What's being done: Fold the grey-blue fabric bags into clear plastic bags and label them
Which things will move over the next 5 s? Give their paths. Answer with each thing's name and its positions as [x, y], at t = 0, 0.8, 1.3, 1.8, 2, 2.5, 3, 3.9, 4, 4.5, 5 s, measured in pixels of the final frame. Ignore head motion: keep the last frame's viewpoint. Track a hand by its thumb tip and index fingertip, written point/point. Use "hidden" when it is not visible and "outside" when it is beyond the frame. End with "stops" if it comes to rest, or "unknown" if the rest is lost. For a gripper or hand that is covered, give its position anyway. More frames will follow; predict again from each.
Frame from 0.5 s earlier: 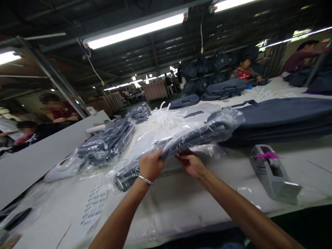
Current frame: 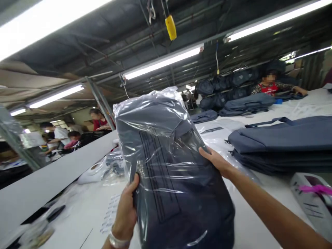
grey-blue bag wrapped in clear plastic: [174, 173] [208, 190] [199, 193] stops
white barcode label sheet: [112, 216] [112, 216] [113, 220] [121, 226] [122, 225] [123, 224] [123, 224] [120, 221] stops
small barcode label: hidden hidden hidden hidden hidden hidden [95, 242] [186, 199] [197, 191] [197, 176] [197, 179]
left hand: [142, 177]/[144, 175] [134, 221]/[136, 217] [102, 247]/[97, 238] [110, 241]/[110, 228] [118, 236]/[115, 222] [117, 235]/[115, 223] [98, 234]/[95, 236] [172, 204]/[172, 190] [177, 192]/[177, 181] [196, 174]/[192, 164] [195, 178]/[192, 166]
right hand: [199, 150]/[195, 148] [165, 186]/[162, 186] [115, 230]/[118, 235] [119, 232]/[121, 230] [120, 233]/[121, 230] [120, 232]/[121, 230] [124, 228]/[124, 226] [187, 197]/[188, 199] [195, 191]/[197, 193] [199, 176]/[199, 174] [198, 178]/[198, 176]

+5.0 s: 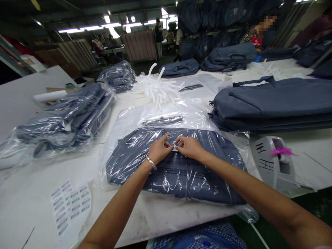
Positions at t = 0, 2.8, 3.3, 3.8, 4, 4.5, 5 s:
grey-blue bag wrapped in clear plastic: [175, 165] hidden [103, 73] stops
grey-blue fabric bag with handles: [272, 98] [272, 98] [272, 98] [272, 98] [284, 93] [275, 108] [273, 108]
right hand: [177, 147]/[176, 144] [129, 120]/[128, 111] [229, 137]/[224, 133] unknown

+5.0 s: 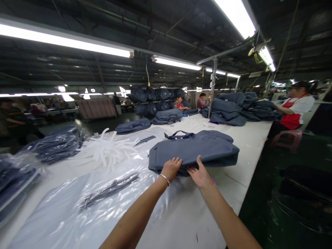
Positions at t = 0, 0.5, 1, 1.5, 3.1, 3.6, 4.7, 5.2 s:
grey-blue fabric bag with handles: [193, 152] [189, 184] [181, 204] outside [154, 226] outside outside outside
left hand: [178, 167]/[183, 162] [159, 168]/[158, 158] [156, 154]/[151, 159] outside outside outside outside outside
right hand: [198, 157]/[192, 160] [196, 192]/[196, 186] [188, 211]/[183, 207] outside unknown

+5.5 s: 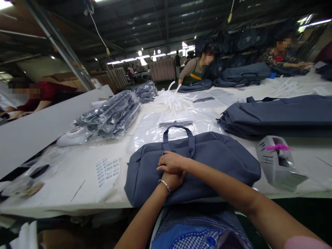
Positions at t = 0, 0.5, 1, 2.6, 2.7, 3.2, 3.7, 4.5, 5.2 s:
grey-blue fabric bag with handles: [192, 166] [189, 171] [185, 170] [193, 178] [192, 180] [191, 186] [191, 186] [190, 186] [196, 188]
right hand: [158, 170]/[159, 168] [199, 182]/[194, 195] [210, 187]/[200, 187] [182, 211]/[170, 185] [181, 218]/[171, 189] [192, 149]/[190, 149] [191, 153]/[186, 143] [230, 217]/[203, 197] [175, 154]/[174, 159]

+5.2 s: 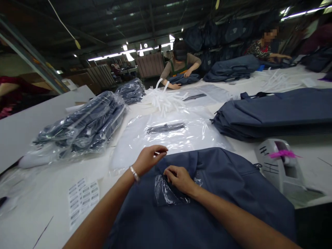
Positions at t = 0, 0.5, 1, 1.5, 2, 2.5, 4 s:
grey-blue fabric bag with handles: [195, 204] [193, 196] [193, 195] [188, 189] stops
left hand: [167, 156]/[169, 154] [171, 147]/[169, 148] [172, 146]/[170, 147] [173, 149]/[171, 147] [171, 136]/[169, 141] [170, 132]/[169, 136] [166, 138]/[170, 127]
right hand: [166, 172]/[165, 177] [166, 172]/[164, 177] [167, 168]/[165, 173] [179, 145]/[178, 143] [174, 138]/[174, 138] [177, 142]/[176, 134] [176, 137]/[174, 130]

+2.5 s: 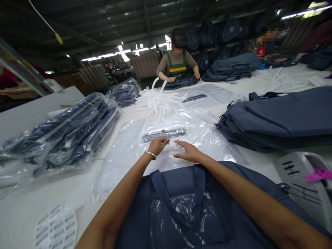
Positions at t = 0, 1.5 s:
left hand: [169, 140]/[168, 145] [165, 149]/[169, 135]

